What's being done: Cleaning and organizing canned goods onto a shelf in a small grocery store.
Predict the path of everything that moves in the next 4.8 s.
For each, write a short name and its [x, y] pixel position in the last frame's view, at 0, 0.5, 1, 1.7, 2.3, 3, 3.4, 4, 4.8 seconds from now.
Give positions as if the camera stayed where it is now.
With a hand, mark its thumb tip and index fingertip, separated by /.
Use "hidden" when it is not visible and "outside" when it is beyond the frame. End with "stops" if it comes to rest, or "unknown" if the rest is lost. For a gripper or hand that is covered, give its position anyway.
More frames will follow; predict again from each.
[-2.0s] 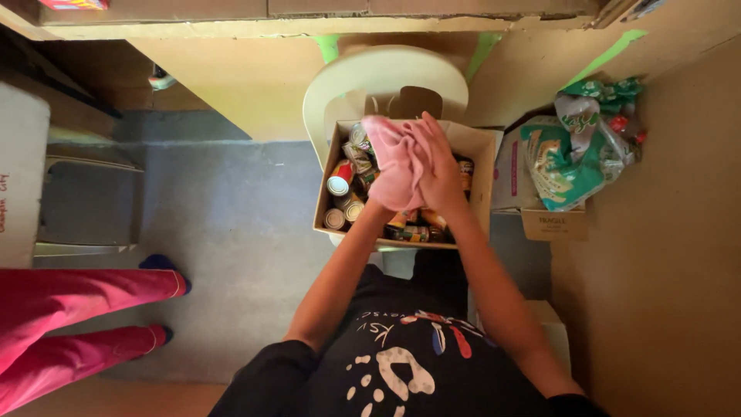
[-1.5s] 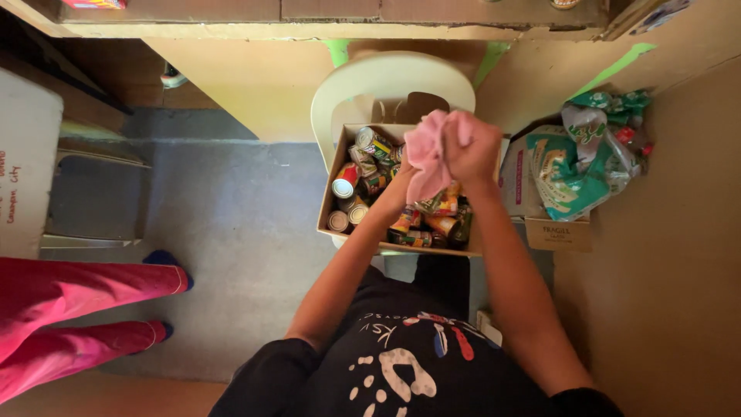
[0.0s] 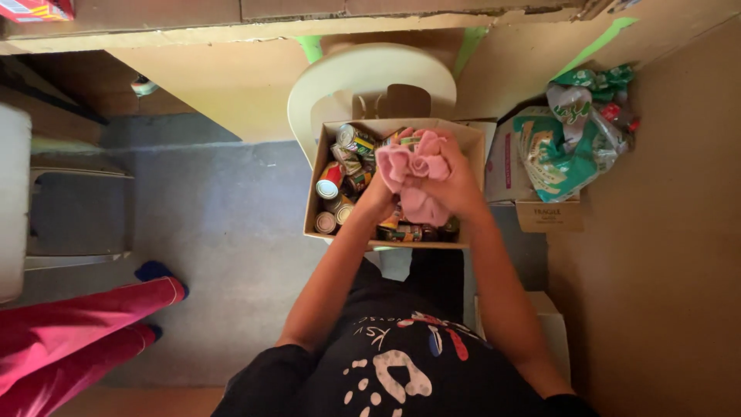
pink cloth: [415, 174] [461, 139] [396, 183] [413, 159] [397, 150] [409, 165] [455, 145] [431, 159] [422, 204]
green Fresca tuna can: [409, 148] [412, 186] [409, 182] [404, 176] [393, 179] [388, 171] [393, 159] [402, 190] [452, 102]
left hand: [408, 153]/[413, 133] [404, 160]/[428, 153] [376, 158]/[387, 145] [383, 150]/[406, 142] [377, 141]/[401, 134] [382, 151]/[399, 146] [386, 151]/[382, 130] [395, 167]/[393, 150] [421, 57]/[429, 27]
right hand: [404, 185]/[416, 145] [477, 124]/[460, 116] [399, 185]/[396, 165] [402, 202]/[413, 150] [391, 199]/[403, 133] [409, 195]/[427, 158] [446, 178]/[459, 146] [414, 185]/[420, 158] [453, 115]/[456, 53]

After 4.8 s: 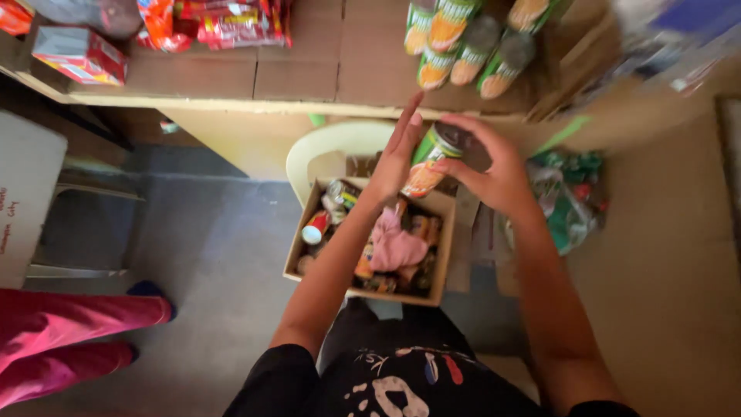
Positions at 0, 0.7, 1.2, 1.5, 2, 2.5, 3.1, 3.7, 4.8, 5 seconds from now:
green Fresca tuna can: [433, 159] outside outside outside stops
stack of two green-and-orange Fresca cans: [443, 42] [443, 42] [443, 42] [443, 42] [443, 42] [443, 42] outside outside outside outside
left hand: [413, 119]/[422, 95] [464, 122]/[459, 73] [466, 129]/[456, 72] [475, 128]/[454, 71] [450, 114]/[447, 74] [410, 93]/[407, 73] [404, 59]/[377, 27] [391, 51]/[359, 16] [396, 49]/[363, 14] [404, 83]/[378, 49]
right hand: [436, 168]/[440, 120] outside outside [506, 43]/[511, 0] [442, 127]/[440, 80] [450, 123]/[445, 73] [427, 132]/[435, 80] [422, 126]/[431, 77] [418, 57]/[423, 32] [425, 123]/[424, 106]

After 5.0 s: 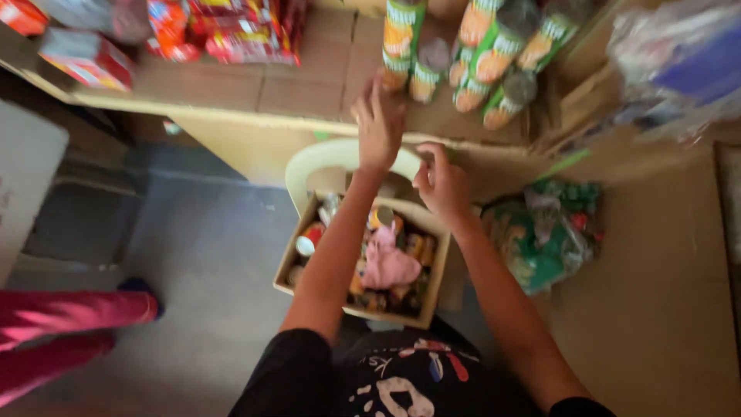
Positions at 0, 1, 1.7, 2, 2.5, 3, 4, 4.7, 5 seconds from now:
pink cloth: [388, 259] [418, 256] [400, 236] [420, 255] [435, 290] [410, 270] [407, 273] [464, 226] [461, 229]
green Fresca tuna can: hidden hidden hidden hidden hidden hidden [441, 235] [414, 245] [426, 250]
left hand: [403, 122]/[380, 91] [386, 260]/[377, 243] [390, 232]/[411, 227] [398, 227]/[411, 229] [447, 262]/[454, 249] [443, 259]/[442, 256] [422, 215]/[424, 214] [399, 214]/[415, 202] [412, 223]/[423, 202]
right hand: [421, 164]/[422, 148] [444, 250]/[434, 233] [409, 251]/[425, 216] [418, 263]/[426, 245] [429, 290]/[429, 285] [418, 287]/[424, 289] [410, 276]/[408, 263] [467, 231]/[483, 216] [467, 235]/[468, 210]

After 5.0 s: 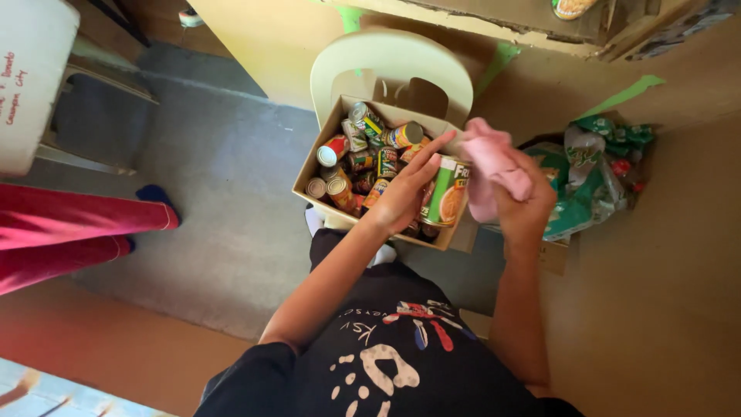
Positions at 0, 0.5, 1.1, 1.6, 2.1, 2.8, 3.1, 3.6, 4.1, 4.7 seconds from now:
pink cloth: [492, 168] [448, 225] [437, 191] [465, 201] [478, 211] [455, 205] [464, 187] [487, 169] [452, 198] [431, 192]
green Fresca tuna can: [445, 191] [426, 167] [420, 176] [430, 195] [414, 185] [418, 166] [433, 207] [432, 178] [414, 163] [395, 151]
left hand: [436, 157]/[452, 137] [420, 139]/[430, 121] [409, 158]/[425, 148] [429, 174]/[442, 173] [407, 154]/[427, 157] [438, 162]/[406, 121] [434, 161]/[439, 140] [412, 153]/[437, 150] [403, 139]/[430, 144] [392, 137]/[378, 116]
right hand: [495, 182]/[502, 152] [457, 238]/[443, 223] [429, 219]/[433, 200] [463, 245]/[465, 172] [480, 204]/[485, 185] [456, 196]/[458, 183] [445, 222]/[452, 172] [500, 165]/[502, 152] [455, 207]/[454, 201] [419, 213]/[422, 201]

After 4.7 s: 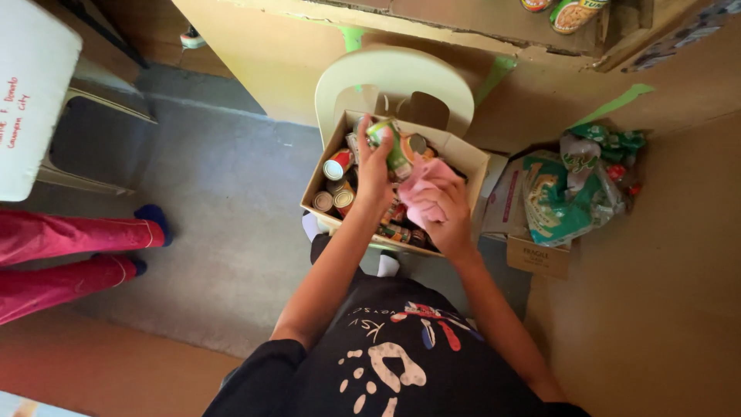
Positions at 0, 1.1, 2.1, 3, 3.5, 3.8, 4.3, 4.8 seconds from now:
pink cloth: [426, 188] [456, 178] [447, 171] [440, 202] [450, 196] [458, 175] [503, 193] [479, 226]
green Fresca tuna can: [390, 148] outside hidden hidden hidden hidden [564, 48] [564, 48]
yellow Argentina can: hidden [397, 200] hidden hidden [411, 189] [443, 198] [443, 185] [455, 190]
left hand: [386, 134]/[372, 115] [544, 28]/outside [411, 203]/[413, 182] [394, 219]/[389, 184] [404, 191]/[411, 174] [428, 171]/[444, 169] [442, 185]/[445, 161] [444, 183]/[444, 147]
right hand: [415, 207]/[418, 194] [546, 33]/[582, 9] [436, 198]/[430, 179] [444, 207]/[445, 200] [470, 196]/[467, 194] [434, 215]/[448, 172] [501, 199]/[507, 186] [483, 219]/[483, 219]

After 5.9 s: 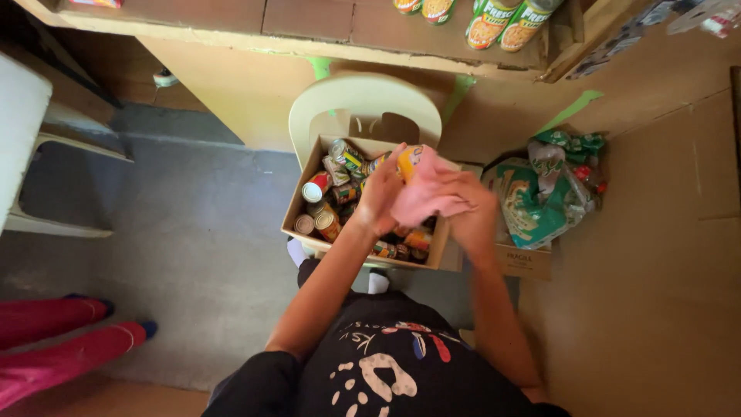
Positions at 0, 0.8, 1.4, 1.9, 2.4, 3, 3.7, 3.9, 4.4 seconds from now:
pink cloth: [428, 191] [428, 173] [425, 185] [427, 182] [452, 196] [454, 144] [441, 152] [471, 160] [410, 186]
yellow Argentina can: [411, 164] [413, 186] [410, 173] [412, 174] [401, 167] [429, 194] [432, 200] [431, 200] [397, 179]
left hand: [398, 148]/[430, 148] [404, 163]/[423, 157] [395, 149]/[424, 156] [398, 154]/[430, 165] [397, 154]/[397, 143] [436, 176]/[426, 144] [440, 187]/[429, 170] [434, 187]/[442, 171] [393, 164]/[418, 163]
right hand: [437, 199]/[434, 186] [438, 187]/[432, 179] [433, 190]/[430, 181] [431, 209]/[416, 176] [449, 208]/[449, 182] [484, 151]/[476, 145] [474, 158]/[459, 156] [486, 152]/[482, 149] [413, 217]/[415, 182]

